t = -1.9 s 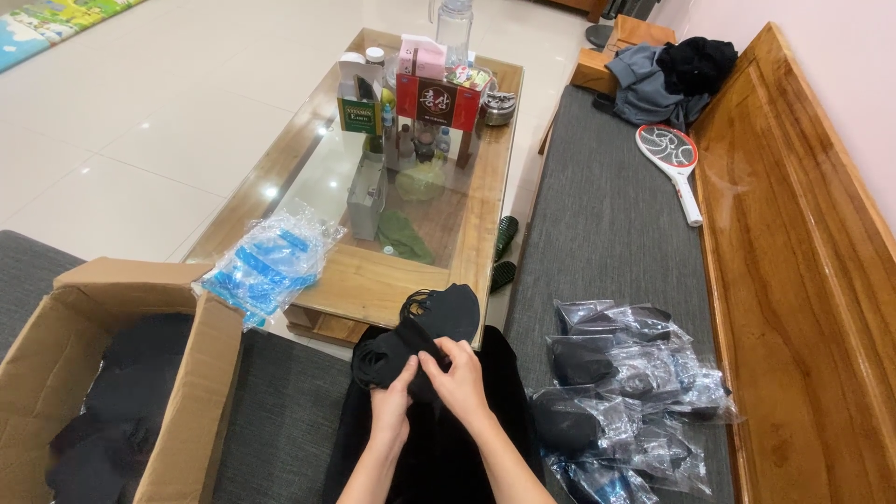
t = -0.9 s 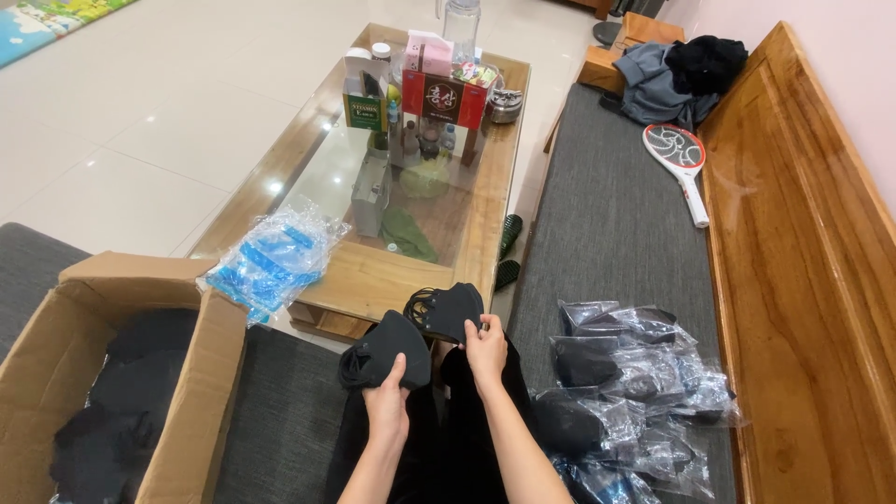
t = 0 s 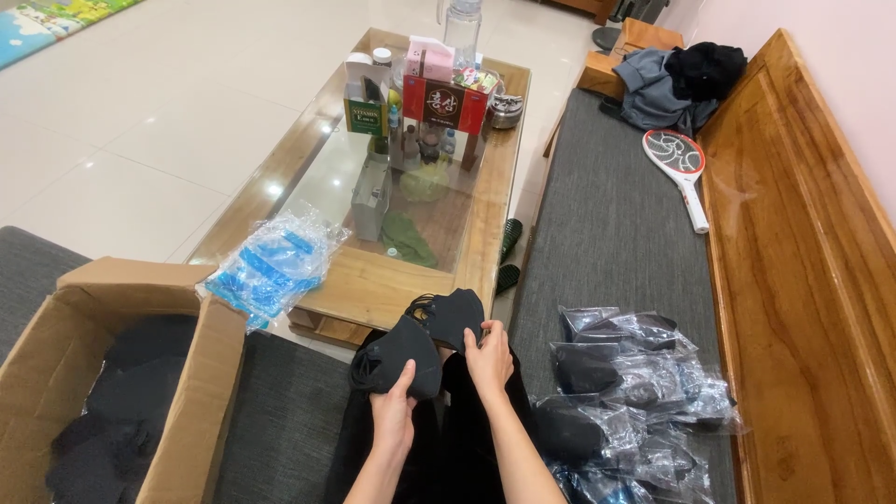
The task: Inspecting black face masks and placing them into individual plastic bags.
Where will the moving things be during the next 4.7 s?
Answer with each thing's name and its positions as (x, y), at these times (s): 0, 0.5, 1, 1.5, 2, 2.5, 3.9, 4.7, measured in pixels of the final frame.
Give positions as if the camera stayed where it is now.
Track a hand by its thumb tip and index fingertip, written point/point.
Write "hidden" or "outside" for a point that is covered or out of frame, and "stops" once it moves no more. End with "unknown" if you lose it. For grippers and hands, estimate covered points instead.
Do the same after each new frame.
stack of black face masks: (398, 361) (404, 357) (416, 372) (392, 366) (391, 365) (382, 361) (397, 362) (402, 367)
black face mask: (402, 357) (408, 352) (424, 361) (407, 350) (401, 341) (451, 312) stops
black face mask: hidden hidden hidden hidden hidden (387, 357) (402, 358) (411, 359)
left hand: (410, 367)/(409, 359) (415, 360)/(409, 349) (438, 379)/(432, 368) (418, 366)/(411, 359) (413, 366)/(409, 354) (395, 364)/(392, 356) (407, 366)/(402, 354) (420, 371)/(416, 360)
right hand: (469, 333)/(485, 327) (477, 326)/(486, 321) (443, 338)/(448, 327) (428, 357)/(435, 348) (433, 353)/(434, 343) (469, 330)/(475, 325) (469, 335)/(479, 321) (436, 335)/(438, 321)

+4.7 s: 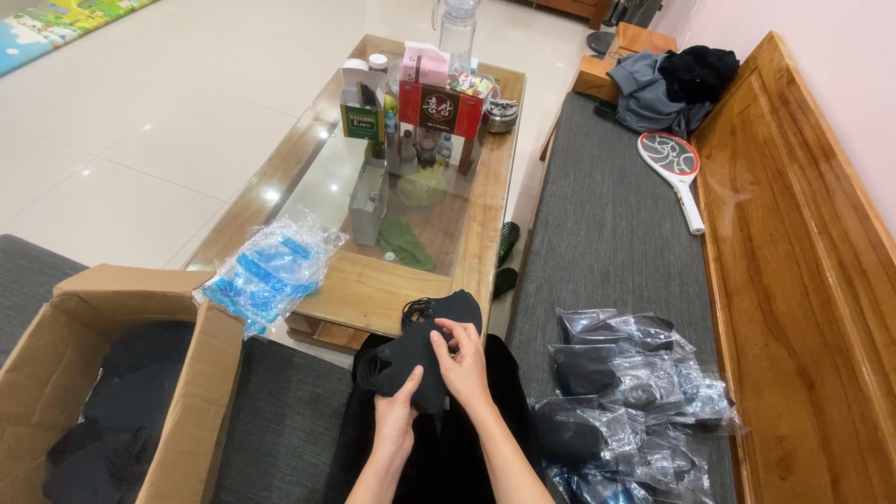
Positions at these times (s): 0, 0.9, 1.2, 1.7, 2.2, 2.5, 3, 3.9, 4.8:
stack of black face masks: (400, 370) (401, 373) (391, 372) (389, 369) (387, 371) (380, 365) (387, 365) (393, 365) (404, 371)
black face mask: (409, 361) (410, 362) (398, 355) (398, 345) (415, 325) (444, 313) (447, 316) stops
black face mask: hidden hidden hidden hidden hidden (384, 360) (391, 361) (397, 361) (411, 361)
left hand: (418, 374)/(414, 363) (423, 376)/(421, 369) (409, 371)/(406, 363) (407, 370)/(403, 357) (400, 369)/(399, 362) (392, 368)/(392, 360) (399, 368)/(398, 362) (405, 371)/(403, 362) (424, 375)/(421, 366)
right hand: (434, 337)/(436, 324) (432, 345)/(436, 341) (422, 359)/(426, 349) (427, 357)/(427, 351) (440, 336)/(440, 329) (467, 324)/(468, 322) (470, 328)/(473, 329) (468, 331)/(482, 322) (430, 346)/(432, 325)

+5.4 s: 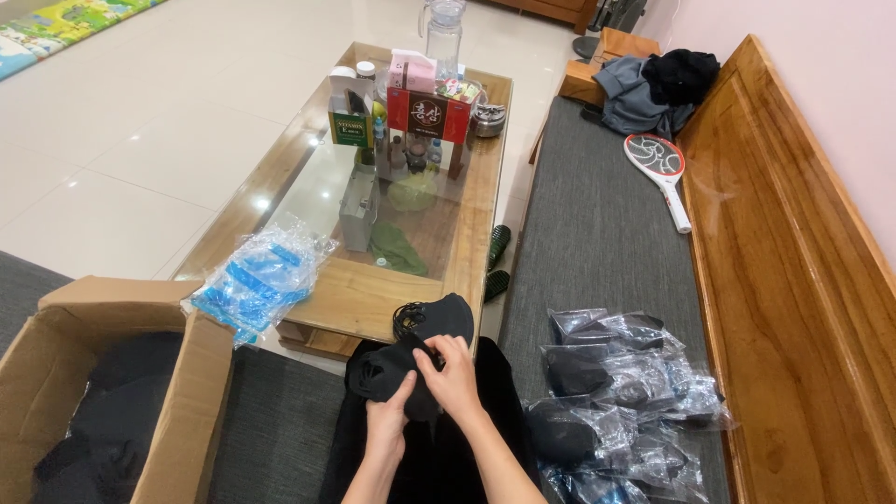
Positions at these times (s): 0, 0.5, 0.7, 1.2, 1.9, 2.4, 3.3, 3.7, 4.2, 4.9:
black face mask: (398, 364) (384, 353) (389, 344) (442, 320) stops
black face mask: hidden hidden hidden (377, 367) (386, 367) (391, 368) (394, 362) (385, 362) (392, 361) (394, 352)
left hand: (411, 379)/(410, 372) (399, 372)/(397, 364) (393, 371)/(394, 366) (383, 373)/(380, 365) (394, 376)/(397, 374) (399, 375)/(404, 373) (407, 381)/(406, 369) (397, 379)/(393, 368) (407, 379)/(405, 370) (405, 379)/(404, 369)
right hand: (418, 355)/(425, 350) (417, 365)/(417, 354) (423, 351)/(421, 342) (459, 336)/(465, 333) (460, 339)/(474, 327) (438, 346)/(435, 343) (416, 363)/(425, 335) (412, 372)/(415, 343) (418, 367)/(426, 352) (424, 357)/(427, 348)

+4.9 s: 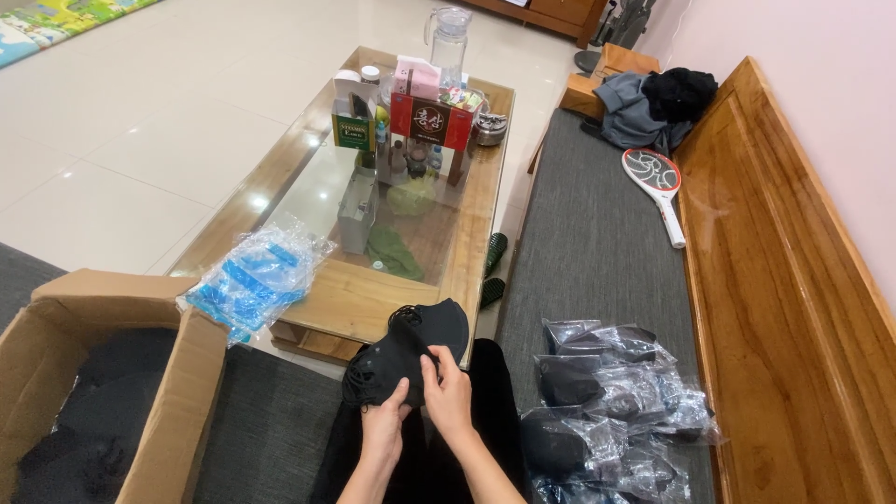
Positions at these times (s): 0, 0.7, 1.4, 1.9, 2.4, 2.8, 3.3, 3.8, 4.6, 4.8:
stack of black face masks: (382, 378) (360, 375) (375, 375) (378, 374) (385, 374) (386, 372) (380, 379) stops
black face mask: (395, 356) (435, 321) (432, 325) (432, 326) (435, 324) (435, 324) (435, 324) (435, 324) hidden hidden
black face mask: hidden (364, 370) (378, 370) (381, 370) (389, 370) (391, 368) (391, 366) (381, 360) (431, 323) (433, 325)
left hand: (404, 383)/(403, 373) (373, 380)/(366, 371) (388, 383)/(386, 372) (393, 385)/(387, 372) (401, 383)/(398, 371) (403, 383)/(402, 373) (404, 384)/(399, 373) (395, 380)/(390, 375) (386, 381)/(383, 375) (388, 381)/(385, 375)
right hand: (425, 361)/(427, 353) (457, 333)/(458, 330) (451, 339)/(462, 321) (449, 342)/(455, 325) (422, 355)/(419, 351) (418, 359)/(418, 340) (413, 365)/(416, 349) (408, 370)/(411, 358) (451, 334)/(453, 334) (452, 336)/(458, 336)

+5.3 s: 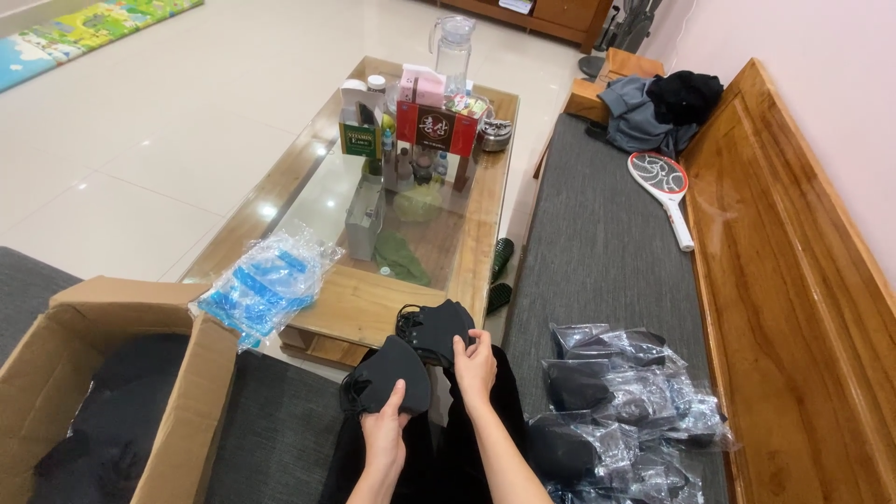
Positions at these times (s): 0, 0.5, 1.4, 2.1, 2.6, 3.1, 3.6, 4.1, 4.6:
black face mask: (391, 375) (393, 375) (389, 370) (390, 366) (391, 359) (440, 328) stops
right hand: (458, 341)/(468, 336) (442, 359)/(441, 353) (413, 378)/(415, 356) (412, 380)/(416, 369) (416, 380)/(413, 369) (459, 342)/(464, 337) (460, 350)/(474, 334) (457, 350)/(467, 335) (456, 349)/(463, 334)

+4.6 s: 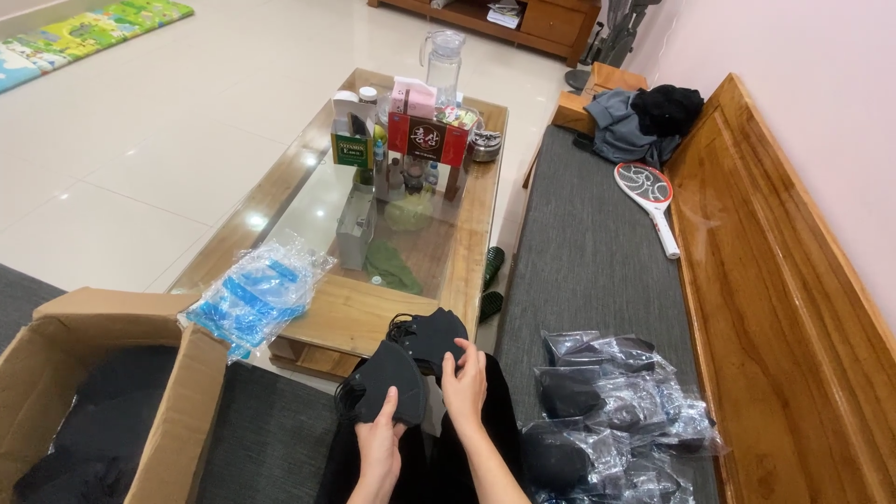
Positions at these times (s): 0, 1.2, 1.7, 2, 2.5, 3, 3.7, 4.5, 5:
black face mask: (386, 382) (404, 383) (395, 378) (382, 370) (405, 345) (431, 340) stops
left hand: (392, 394)/(395, 387) (412, 404)/(412, 395) (403, 400)/(404, 397) (386, 394)/(391, 394) (386, 396)/(388, 393) (382, 398)/(378, 389) (388, 397)/(391, 393) stops
right hand: (449, 358)/(456, 342) (420, 367)/(422, 347) (412, 378)/(417, 375) (404, 395)/(405, 389) (429, 360)/(430, 350) (450, 356)/(460, 347) stops

